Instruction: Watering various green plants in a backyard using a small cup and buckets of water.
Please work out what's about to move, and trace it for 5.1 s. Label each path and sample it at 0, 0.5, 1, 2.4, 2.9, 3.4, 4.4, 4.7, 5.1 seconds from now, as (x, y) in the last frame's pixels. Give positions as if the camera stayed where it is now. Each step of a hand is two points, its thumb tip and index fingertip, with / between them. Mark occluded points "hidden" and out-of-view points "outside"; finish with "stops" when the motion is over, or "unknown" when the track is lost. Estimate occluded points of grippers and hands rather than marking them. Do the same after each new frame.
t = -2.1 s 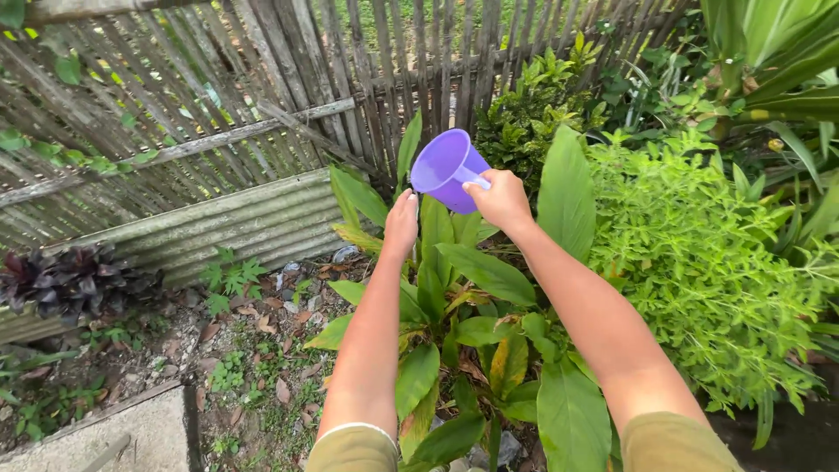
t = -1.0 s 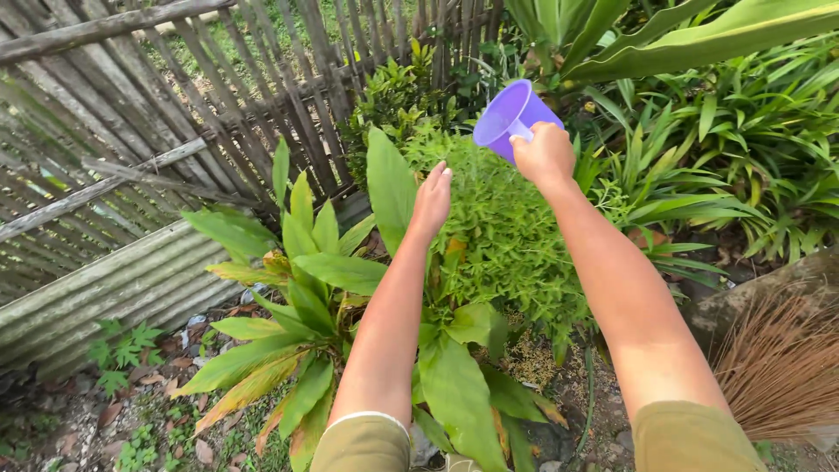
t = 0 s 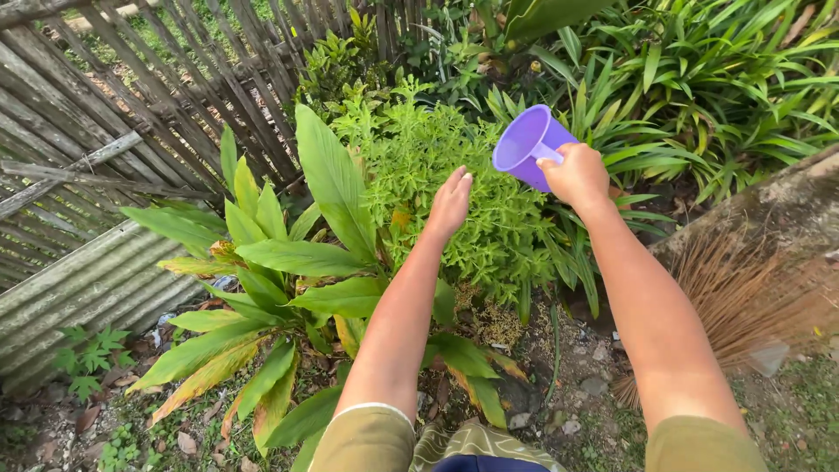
purple plastic water dipper: (532, 148) (520, 194) (425, 276) (412, 252) (348, 325) (336, 337) (229, 248) (221, 211) (211, 225)
left hand: (467, 176)/(463, 166) (457, 213)/(453, 200) (378, 289)/(374, 274) (366, 298)/(363, 284) (314, 345)/(312, 332) (306, 361)/(303, 345) (223, 281)/(225, 271) (211, 261)/(216, 254) (198, 263)/(202, 255)
right hand: (538, 164)/(556, 162) (534, 212)/(549, 208) (444, 291)/(456, 278) (426, 273)/(441, 264) (370, 344)/(379, 326) (360, 357)/(368, 340) (243, 271)/(260, 260) (228, 241)/(246, 232) (225, 233)/(241, 226)

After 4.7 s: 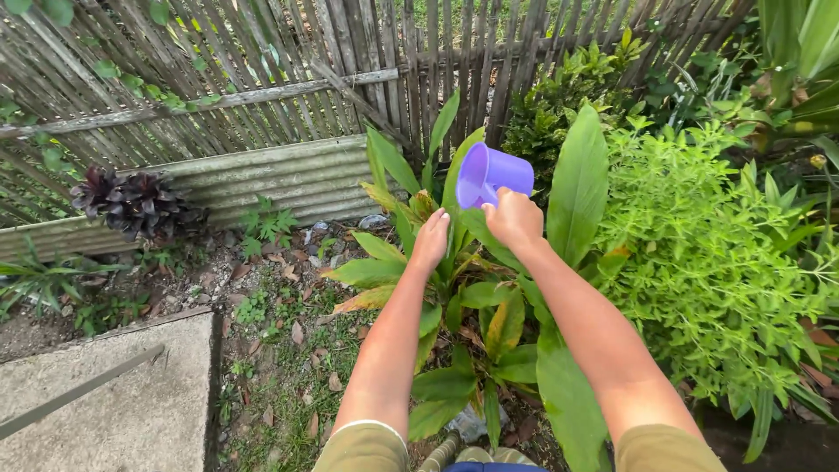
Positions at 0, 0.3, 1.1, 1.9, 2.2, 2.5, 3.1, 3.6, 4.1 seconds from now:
purple plastic water dipper: (492, 177) (469, 184) (362, 201) (228, 177) (198, 123) (203, 119) (184, 91) (151, 102) (55, 87)
left hand: (445, 214)/(443, 208) (433, 210)/(430, 204) (326, 235)/(324, 228) (195, 215)/(201, 210) (192, 170)/(197, 166) (182, 150)/(189, 148) (165, 130)/(176, 131) (137, 136)/(151, 137) (65, 133)/(76, 133)
right hand: (484, 207)/(500, 206) (480, 198)/(490, 197) (379, 218)/(391, 207) (234, 184)/(253, 178) (200, 140)/(221, 133) (202, 125)/(222, 121) (179, 103)/(199, 102) (148, 114)/(167, 112) (56, 105)/(76, 100)

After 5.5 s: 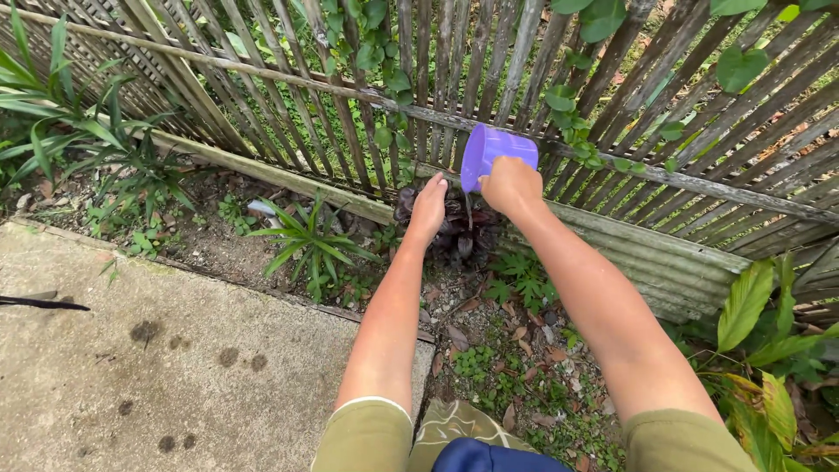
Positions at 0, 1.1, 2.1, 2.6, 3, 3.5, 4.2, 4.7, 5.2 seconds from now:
purple plastic water dipper: (497, 156) (460, 166) (275, 140) (238, 113) (246, 118) (251, 116) (138, 75) (14, 47) outside
left hand: (442, 181)/(441, 172) (419, 196)/(417, 189) (253, 173)/(254, 172) (225, 166)/(225, 165) (225, 150)/(229, 153) (227, 145)/(229, 147) (139, 122)/(144, 124) (21, 108)/(30, 111) outside
right hand: (480, 182)/(499, 180) (454, 190)/(472, 184) (280, 169)/(294, 163) (240, 138)/(254, 131) (254, 145)/(267, 136) (255, 137)/(269, 128) (146, 94)/(162, 85) (23, 68)/(42, 59) outside

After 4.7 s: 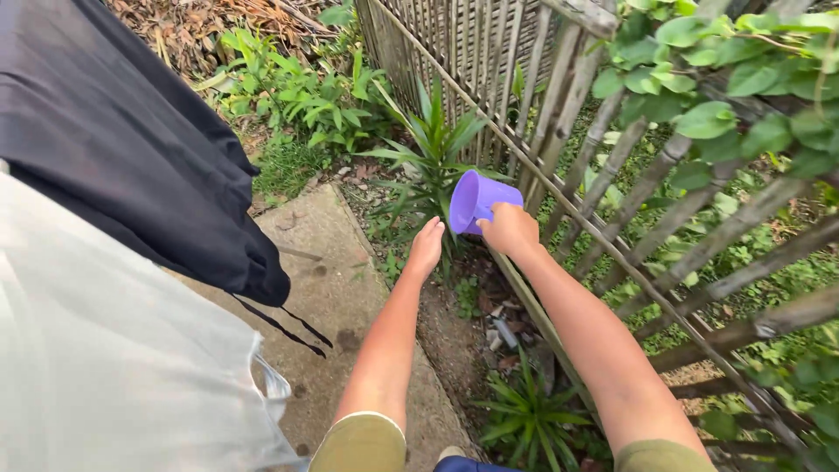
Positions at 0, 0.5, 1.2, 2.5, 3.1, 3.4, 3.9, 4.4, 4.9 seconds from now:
purple plastic water dipper: (484, 202) (450, 139) (442, 72) (439, 73) (513, 107) (578, 168) (706, 338) outside outside
left hand: (440, 224)/(438, 217) (413, 182)/(413, 178) (419, 118)/(421, 118) (427, 122)/(430, 122) (471, 131)/(477, 131) (530, 164)/(539, 165) (660, 270)/(674, 275) outside outside
right hand: (479, 224)/(492, 215) (440, 163)/(453, 158) (431, 101)/(444, 98) (431, 119)/(439, 114) (492, 135)/(506, 136) (548, 187)/(566, 191) (661, 332)/(688, 351) outside outside

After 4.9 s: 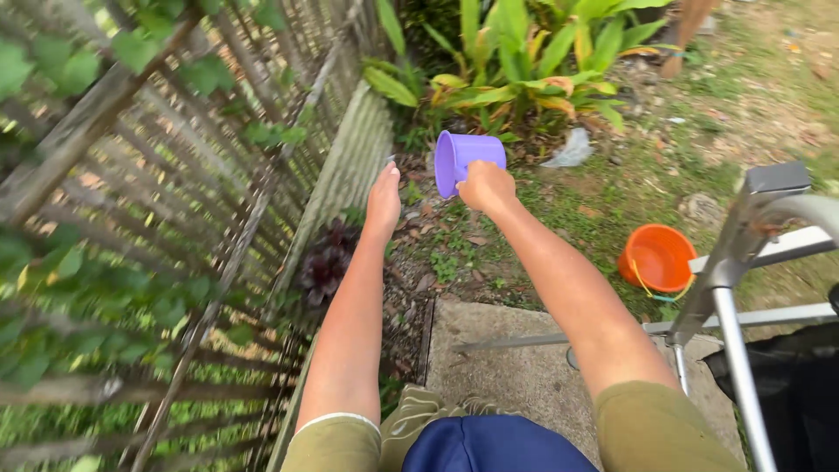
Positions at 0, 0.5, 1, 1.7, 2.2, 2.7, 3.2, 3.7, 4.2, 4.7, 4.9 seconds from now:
purple plastic water dipper: (468, 160) (578, 102) (657, 94) (762, 192) (695, 245) (666, 267) (671, 261) (786, 213) (816, 206) (672, 230) (612, 246)
left hand: (394, 171)/(393, 162) (512, 92)/(512, 90) (590, 70)/(591, 73) (726, 131)/(726, 137) (691, 194)/(693, 199) (660, 223)/(661, 228) (664, 219)/(666, 224) (758, 193)/(761, 203) (779, 193)/(784, 210) (689, 231)/(687, 254) (634, 261)/(631, 281)
right hand: (457, 188)/(473, 180) (555, 123)/(569, 126) (633, 106)/(647, 112) (739, 189)/(748, 201) (678, 237)/(682, 247) (644, 259)/(644, 266) (654, 268)/(655, 269) (752, 222)/(751, 225) (753, 211)/(753, 214) (620, 214)/(624, 228) (567, 219)/(568, 233)

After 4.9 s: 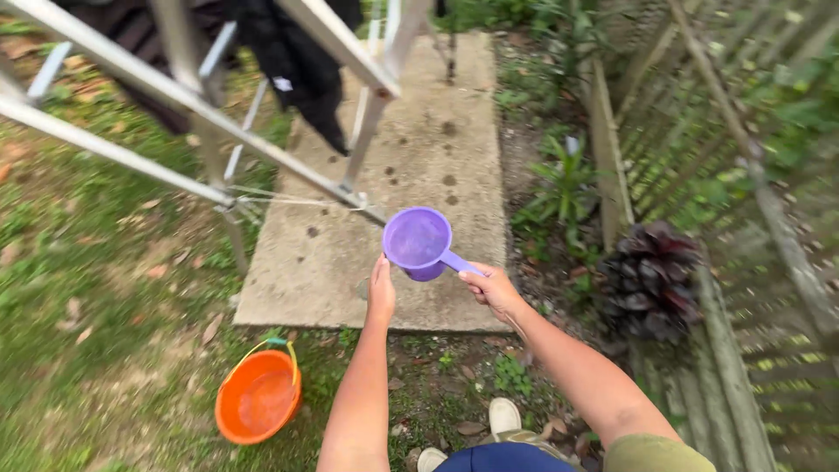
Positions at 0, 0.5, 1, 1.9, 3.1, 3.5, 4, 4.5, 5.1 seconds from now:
purple plastic water dipper: (419, 243) (559, 195) (631, 153) (630, 107) outside outside outside outside outside
left hand: (383, 260)/(384, 252) (498, 205)/(500, 198) (553, 155)/(553, 150) (590, 87)/(591, 91) outside outside outside outside outside
right hand: (462, 276)/(457, 269) (580, 235)/(576, 232) (645, 183)/(642, 181) (633, 123)/(630, 129) outside/(624, 5) outside outside outside outside

